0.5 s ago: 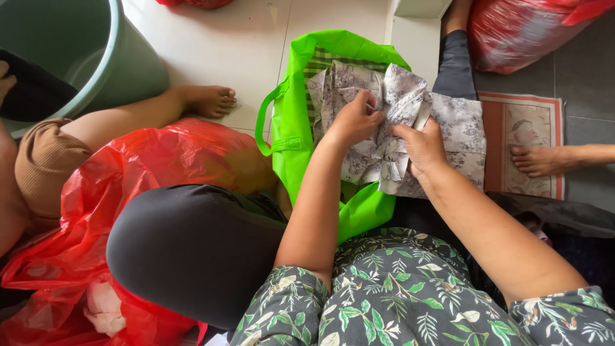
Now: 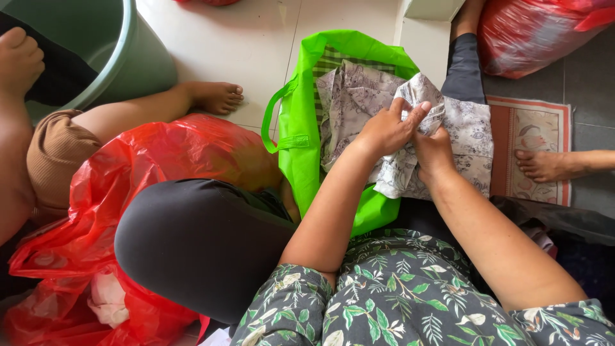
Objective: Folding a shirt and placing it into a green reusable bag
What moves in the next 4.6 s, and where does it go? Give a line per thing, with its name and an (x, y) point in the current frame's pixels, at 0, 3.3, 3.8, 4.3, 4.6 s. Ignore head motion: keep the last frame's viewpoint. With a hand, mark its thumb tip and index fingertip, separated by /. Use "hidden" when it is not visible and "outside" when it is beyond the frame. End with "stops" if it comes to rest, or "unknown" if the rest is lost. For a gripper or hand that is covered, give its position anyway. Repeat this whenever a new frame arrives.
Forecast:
white and grey floral shirt: (408, 130) (474, 154) (439, 147) (448, 156) (450, 155)
left hand: (425, 102)/(408, 112) (367, 58)/(365, 31) (250, 35)/(254, 13) (303, 48)/(321, 28) (453, 148)/(460, 128)

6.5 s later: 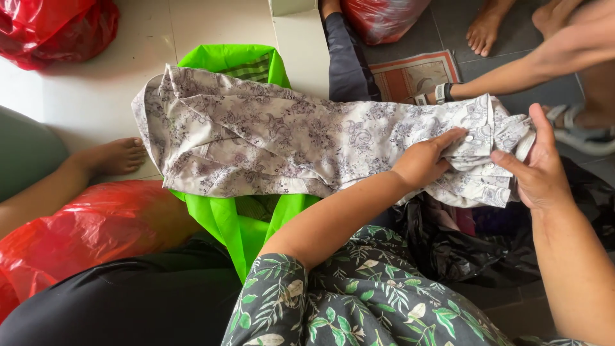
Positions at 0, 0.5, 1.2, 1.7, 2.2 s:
white and grey floral shirt: (338, 142) (337, 144) (341, 145) (323, 145) (314, 144)
left hand: (441, 164)/(464, 130) (437, 146)/(449, 126) (469, 168)/(473, 125) (422, 119)/(427, 117) (431, 124)/(440, 120)
right hand: (499, 162)/(530, 107) (501, 169)/(531, 123) (531, 143)/(538, 103) (479, 141)/(473, 125) (462, 121)/(469, 94)

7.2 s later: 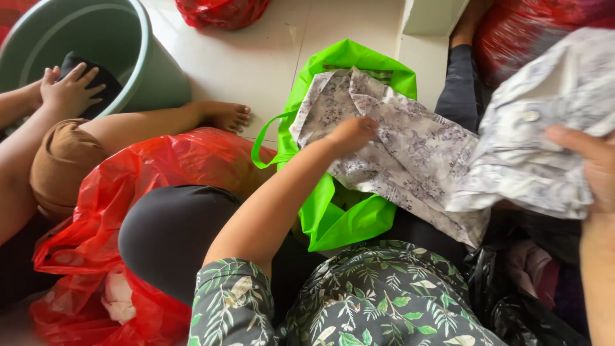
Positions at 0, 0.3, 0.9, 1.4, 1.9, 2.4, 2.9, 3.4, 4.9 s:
white and grey floral shirt: (456, 154) (397, 154) (396, 157) (396, 161) (393, 159) (390, 158) (388, 158) (386, 156) (387, 151)
left hand: (376, 136)/(380, 131) (365, 101)/(381, 109) (357, 112)/(362, 121) (350, 152)/(362, 134) (334, 147)/(347, 129) (329, 139)/(338, 112) (324, 138)/(336, 114) (317, 136)/(330, 117) (376, 132)/(360, 94)
right hand: (539, 140)/(559, 82) (433, 136)/(436, 119) (377, 147)/(371, 127) (460, 148)/(473, 128) (477, 147)/(482, 147) (489, 140)/(483, 138) (470, 141)/(471, 142) (479, 138)/(481, 147) (411, 201)/(435, 160)

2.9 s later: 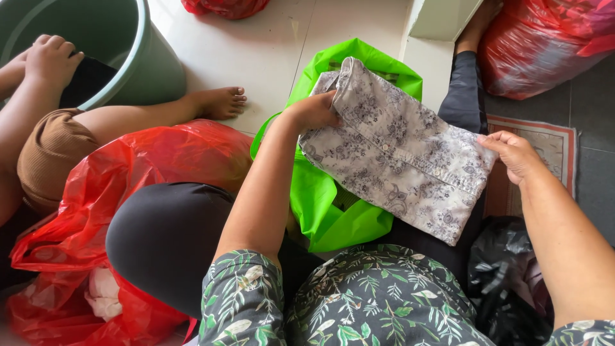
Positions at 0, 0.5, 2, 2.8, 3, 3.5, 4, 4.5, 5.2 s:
white and grey floral shirt: (397, 152) (395, 150) (398, 144) (396, 147) (397, 148) (398, 148) (398, 151) (421, 149) (420, 151)
left hand: (334, 126)/(348, 102) (327, 123)/(341, 104) (388, 124)/(374, 83) (386, 119)/(379, 86) (394, 141)/(387, 97) (391, 148)/(391, 106) (397, 148)/(395, 104) (403, 128)/(405, 96) (341, 145)/(331, 138)
right hand: (482, 140)/(483, 142) (492, 138)/(492, 148) (418, 198)/(446, 158) (445, 187)/(462, 160) (465, 175)/(487, 162) (470, 172)/(471, 171) (469, 172)/(459, 161) (498, 172)/(494, 151) (488, 166)/(509, 143)

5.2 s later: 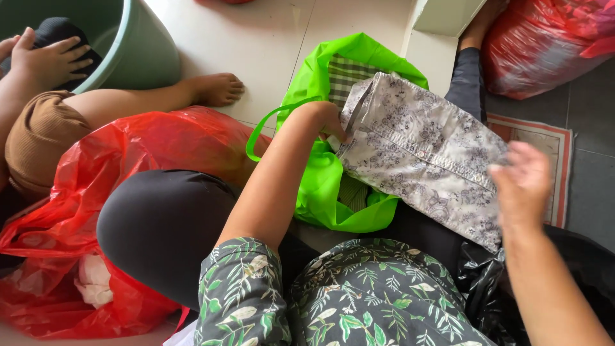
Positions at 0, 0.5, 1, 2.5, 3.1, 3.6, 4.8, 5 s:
white and grey floral shirt: (423, 154) (440, 155) (438, 154) (440, 154) (437, 156) (435, 158) (425, 156) (422, 154)
left hand: (344, 145)/(333, 137) (354, 127)/(352, 106) (356, 125)/(357, 105) (403, 123)/(402, 120) (378, 125)/(384, 115) (367, 121)/(363, 105) (408, 152)/(410, 102) (406, 159)/(410, 101)
right hand: (491, 171)/(514, 149) (365, 168)/(380, 152) (369, 163)/(384, 154) (408, 143)/(418, 144) (380, 158)/(390, 153) (375, 176)/(373, 164) (482, 147)/(506, 130) (473, 165)/(492, 147)

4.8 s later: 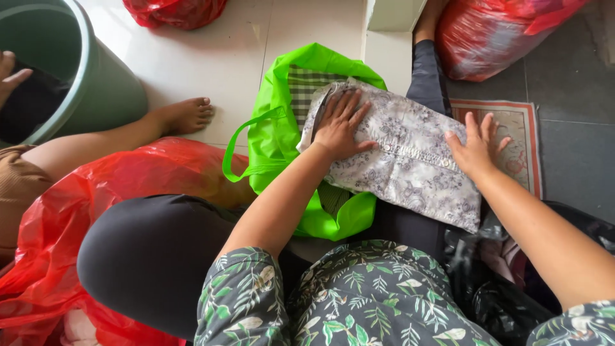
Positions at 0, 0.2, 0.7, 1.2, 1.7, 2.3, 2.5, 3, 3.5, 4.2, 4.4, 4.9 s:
white and grey floral shirt: (394, 149) (390, 147) (390, 149) (396, 149) (395, 151) (400, 154) (407, 151) (403, 149) (404, 146) (402, 144) (390, 141) (351, 130)
left hand: (377, 147)/(370, 100) (376, 155)/(370, 99) (396, 156)/(397, 119) (327, 113)/(341, 90) (336, 108)/(340, 101) (402, 135)/(408, 113) (406, 130)/(413, 107) (405, 131)/(410, 109) (388, 158)/(398, 126) (384, 182)/(395, 144) (350, 116)/(353, 113) (338, 113)/(333, 105)
right hand: (444, 132)/(464, 113) (439, 151)/(454, 130) (452, 159)/(477, 153) (471, 171)/(466, 169) (471, 169)/(464, 168) (484, 165)/(473, 157) (484, 165)/(478, 142) (477, 155)/(475, 128) (477, 145)/(474, 122) (465, 134)/(463, 113) (428, 129)/(434, 103) (340, 148)/(345, 127)

